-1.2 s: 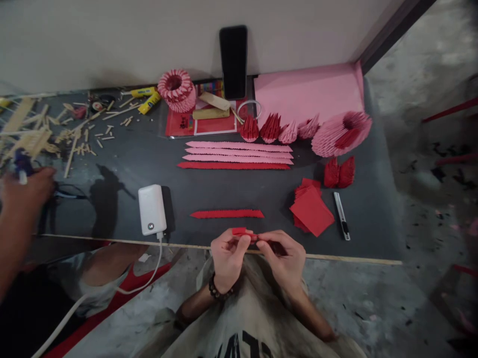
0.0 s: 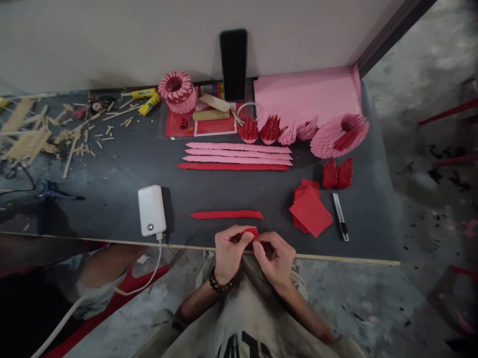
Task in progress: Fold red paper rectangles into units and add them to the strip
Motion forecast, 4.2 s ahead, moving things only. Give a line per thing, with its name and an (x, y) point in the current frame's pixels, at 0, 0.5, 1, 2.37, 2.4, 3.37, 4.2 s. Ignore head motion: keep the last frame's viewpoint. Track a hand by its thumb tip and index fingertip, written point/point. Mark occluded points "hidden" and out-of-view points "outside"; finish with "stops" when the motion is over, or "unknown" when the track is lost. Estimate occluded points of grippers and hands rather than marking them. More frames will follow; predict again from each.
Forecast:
small folded red paper: (252, 233) (257, 236) (254, 239) (261, 236) (260, 236) (259, 239) (260, 240)
left hand: (255, 231)/(254, 228) (254, 232)/(258, 235) (257, 239)/(259, 235) (259, 237)/(261, 236) (258, 236)/(260, 235) (256, 235)/(258, 236) (255, 240)/(262, 239)
right hand: (255, 240)/(255, 244) (260, 238)/(260, 234) (262, 250)/(255, 245) (265, 231)/(263, 234) (265, 231)/(263, 232) (263, 243)/(260, 238) (263, 249)/(257, 247)

